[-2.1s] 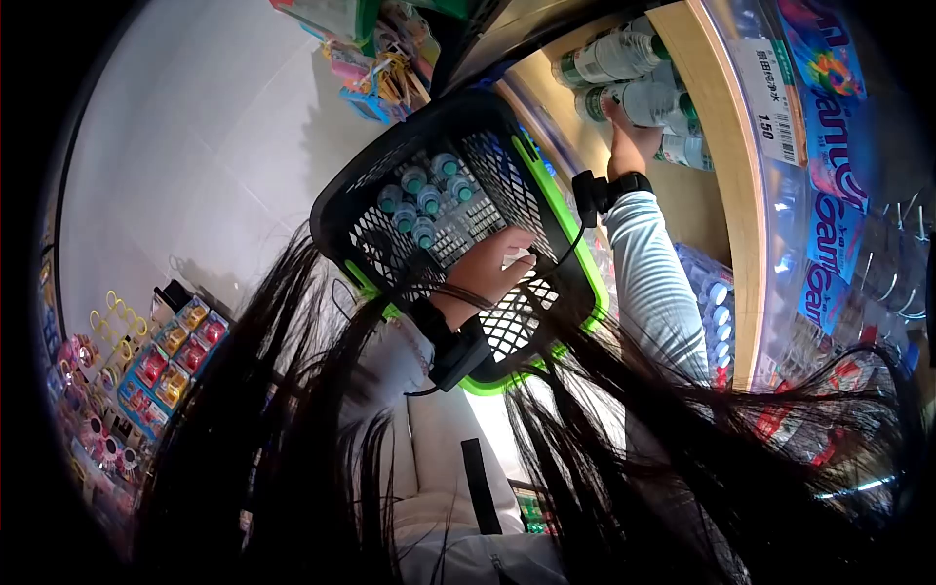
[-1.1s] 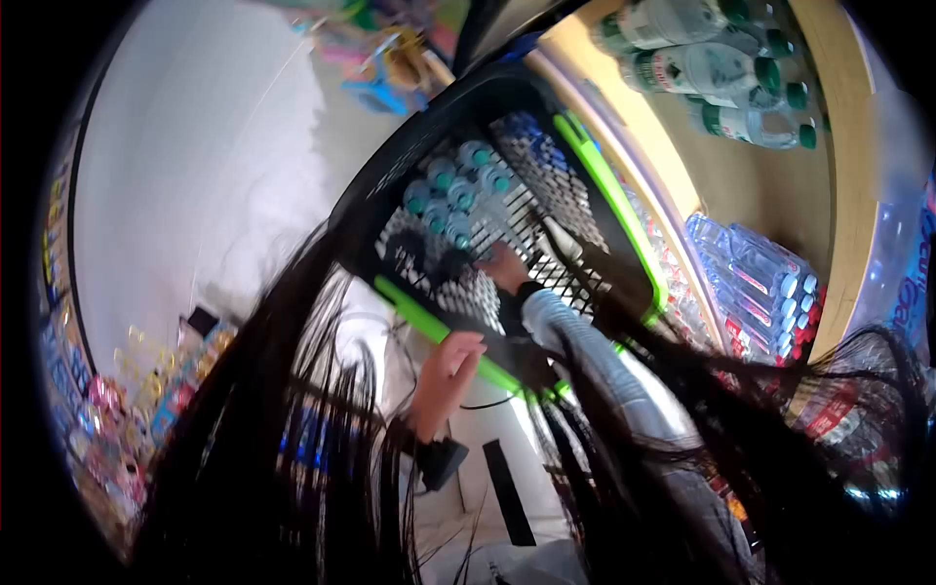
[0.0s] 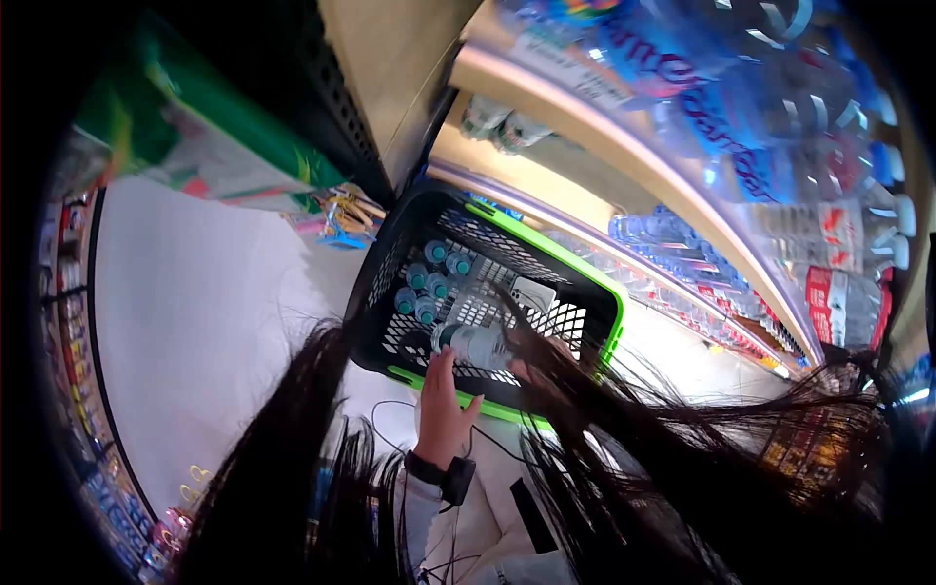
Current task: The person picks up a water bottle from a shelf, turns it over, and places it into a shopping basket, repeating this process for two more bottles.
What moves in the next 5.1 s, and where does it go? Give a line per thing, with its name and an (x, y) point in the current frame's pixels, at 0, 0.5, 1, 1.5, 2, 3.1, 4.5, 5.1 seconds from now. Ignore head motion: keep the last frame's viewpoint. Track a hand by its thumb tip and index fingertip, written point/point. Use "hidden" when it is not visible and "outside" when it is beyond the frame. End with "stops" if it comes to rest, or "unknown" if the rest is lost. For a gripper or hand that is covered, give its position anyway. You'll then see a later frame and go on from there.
green-capped water bottle: (477, 345) (628, 551) outside outside hidden hidden outside outside
left hand: (478, 401)/(451, 354) (543, 502)/(536, 449) (749, 563)/(761, 530) outside/(795, 577) unknown
right hand: (510, 365)/(513, 333) (590, 513)/(599, 454) (685, 580)/(737, 528) outside/(760, 578) outside outside outside/(761, 576) outside/(762, 580)

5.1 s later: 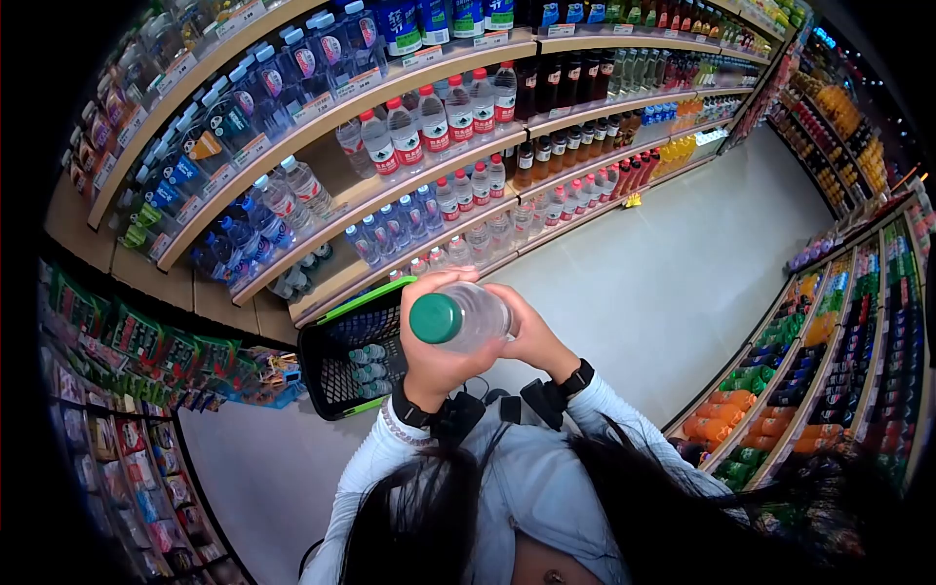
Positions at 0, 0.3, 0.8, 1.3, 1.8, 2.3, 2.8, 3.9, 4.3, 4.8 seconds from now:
green-capped water bottle: (461, 317) (505, 355) (450, 325) (356, 351) (318, 357) (326, 307) (321, 266) (315, 262) stops
left hand: (503, 341)/(452, 275) (521, 373)/(506, 312) (431, 351)/(406, 298) (343, 364)/(321, 334) (293, 356)/(278, 336) (301, 324)/(289, 313) (309, 276)/(306, 274) (332, 309)/(333, 307) (360, 371)/(362, 374) (328, 364)/(334, 363)
right hand: (482, 353)/(480, 284) (483, 329)/(487, 278) (459, 332)/(467, 284) (370, 356)/(351, 309) (306, 360)/(290, 336) (308, 320)/(309, 302) (300, 278)/(302, 268) (298, 278)/(304, 260) (357, 345)/(361, 341) (367, 371)/(368, 366)

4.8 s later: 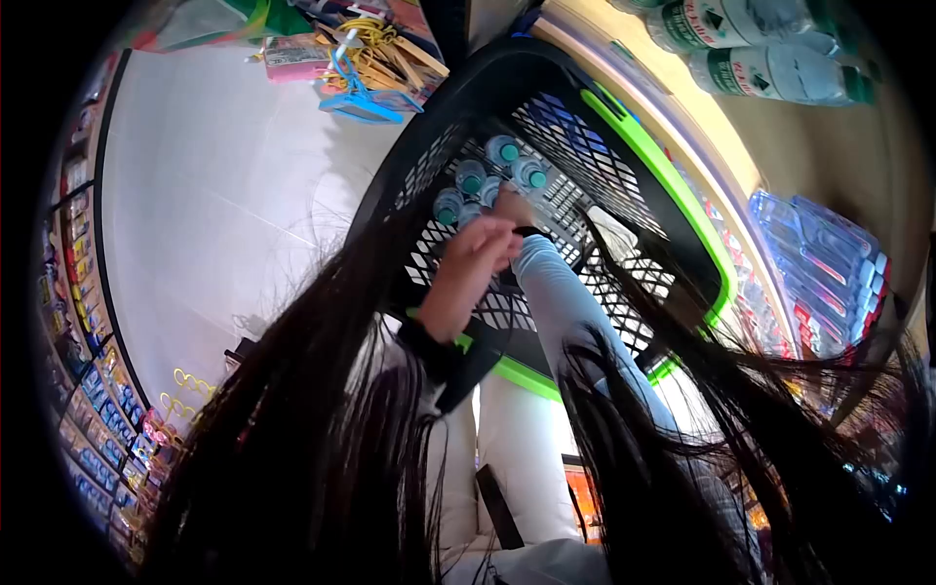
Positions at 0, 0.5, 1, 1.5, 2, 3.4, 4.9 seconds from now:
green-capped water bottle: (494, 193) (544, 234) (631, 489) outside outside outside outside
left hand: (504, 229)/(513, 228) (540, 330)/(537, 318) (601, 521)/(666, 471) outside outside unknown
right hand: (492, 202)/(501, 192) (550, 255)/(565, 236) outside/(674, 574) outside outside outside outside

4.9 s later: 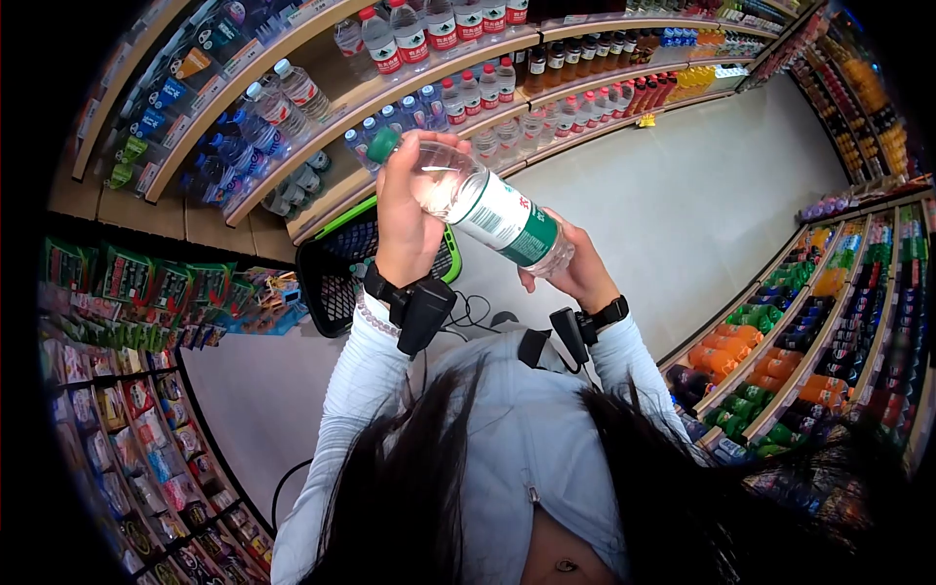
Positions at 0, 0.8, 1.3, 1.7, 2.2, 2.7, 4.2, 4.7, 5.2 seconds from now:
green-capped water bottle: (477, 205) (485, 177) (482, 187) (471, 170) (439, 208) (422, 243) (316, 176) stops
left hand: (406, 139)/(433, 137) (411, 132)/(431, 108) (424, 161)/(464, 111) (458, 206)/(499, 158) (458, 232)/(435, 195) (423, 272)/(399, 240) (326, 184)/(320, 183) (327, 178)/(322, 177) (332, 177)/(325, 175)
right hand: (564, 223)/(515, 211) (574, 199)/(522, 216) (573, 203)/(513, 231) (537, 204)/(479, 252) (507, 248)/(482, 254) (405, 274)/(413, 226) (310, 180)/(311, 170) (312, 171)/(314, 164) (315, 166)/(319, 163)

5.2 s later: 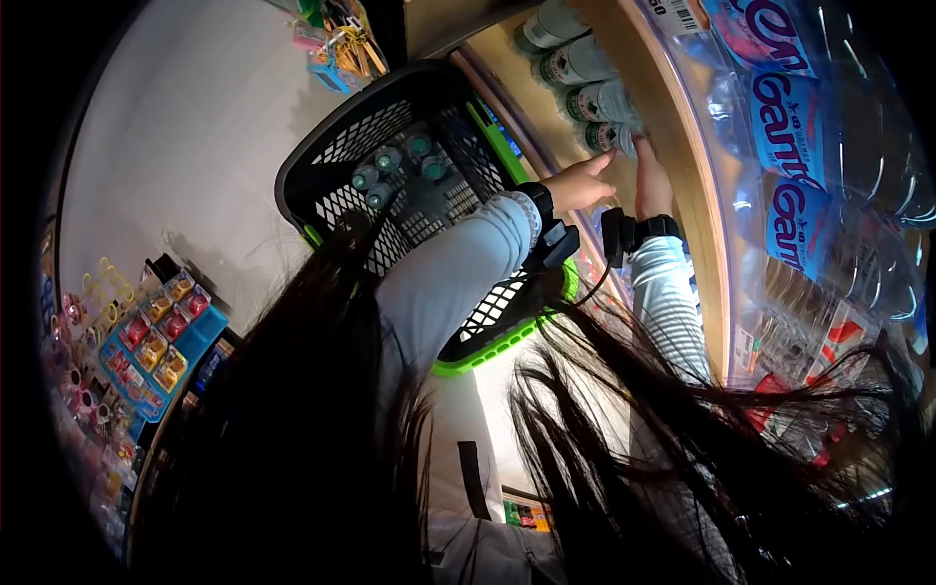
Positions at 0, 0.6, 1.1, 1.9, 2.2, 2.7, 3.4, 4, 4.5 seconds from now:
green-capped water bottle: (379, 195) (379, 195) (383, 192) (440, 227) (439, 343) (436, 502) outside outside outside
left hand: (611, 190)/(614, 152) (419, 252)/(419, 248) (374, 181)/(377, 171) (379, 248)/(385, 221) (415, 366)/(438, 310) outside/(445, 565) outside outside outside
right hand: (641, 139)/(640, 133) (544, 222)/(561, 208) (373, 190)/(400, 193) (444, 241)/(463, 236) (426, 400)/(461, 369) outside outside outside outside

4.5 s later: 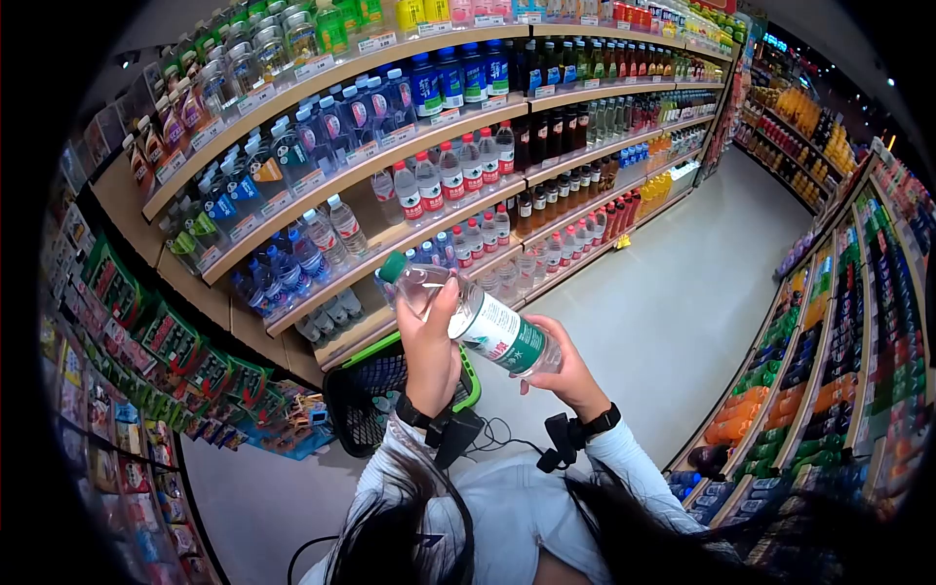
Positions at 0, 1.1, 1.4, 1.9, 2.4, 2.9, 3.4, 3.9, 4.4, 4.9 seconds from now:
green-capped water bottle: (474, 316) (479, 331) (450, 349) (381, 371) (322, 369) (327, 376) (309, 340) (305, 336) stops
left hand: (446, 286)/(431, 270) (428, 272)/(449, 279) (445, 321)/(442, 320) (399, 365)/(390, 358) (343, 368)/(340, 358) (343, 375)/(340, 364) (319, 348)/(311, 345) (315, 349)/(307, 340) (305, 344)/(303, 336) (305, 342)/(304, 336)
right hand: (529, 380)/(528, 319) (567, 347)/(515, 355) (512, 354)/(488, 372) (421, 398)/(413, 392) (355, 378)/(353, 374) (354, 393)/(346, 382) (317, 349)/(314, 331) (306, 344)/(305, 335) stops

